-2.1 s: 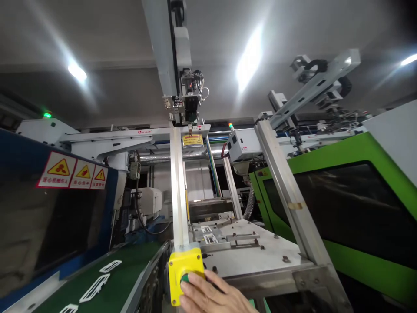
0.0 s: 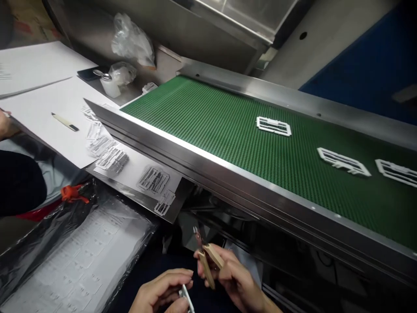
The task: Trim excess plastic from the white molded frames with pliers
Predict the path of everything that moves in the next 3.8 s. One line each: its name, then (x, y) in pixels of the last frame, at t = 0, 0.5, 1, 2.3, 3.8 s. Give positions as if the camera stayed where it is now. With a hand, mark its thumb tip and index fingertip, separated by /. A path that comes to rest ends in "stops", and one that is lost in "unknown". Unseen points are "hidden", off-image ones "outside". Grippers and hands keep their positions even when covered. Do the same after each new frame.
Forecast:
beige-handled cutting pliers: (205, 256) (218, 281) (232, 308) (232, 290) (231, 274)
white molded plastic frame: hidden hidden (205, 311) outside (188, 306)

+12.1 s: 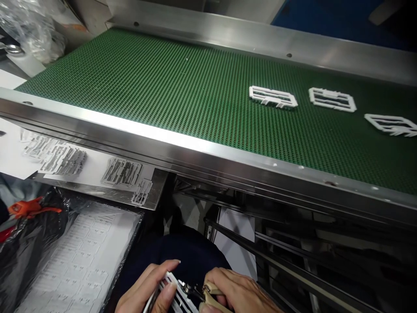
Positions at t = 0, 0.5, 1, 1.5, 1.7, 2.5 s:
beige-handled cutting pliers: (205, 296) (206, 301) (193, 261) (163, 253) (170, 240) (170, 261)
white molded plastic frame: hidden hidden (146, 282) (143, 255) (143, 258) (152, 257)
white molded plastic frame: hidden hidden (172, 282) (151, 250) (150, 250) (156, 253)
right hand: (203, 309)/(219, 306) (200, 312)/outside (179, 280)/(187, 278) (151, 271)/(155, 251) (150, 256)/(159, 246) (160, 263)/(165, 247)

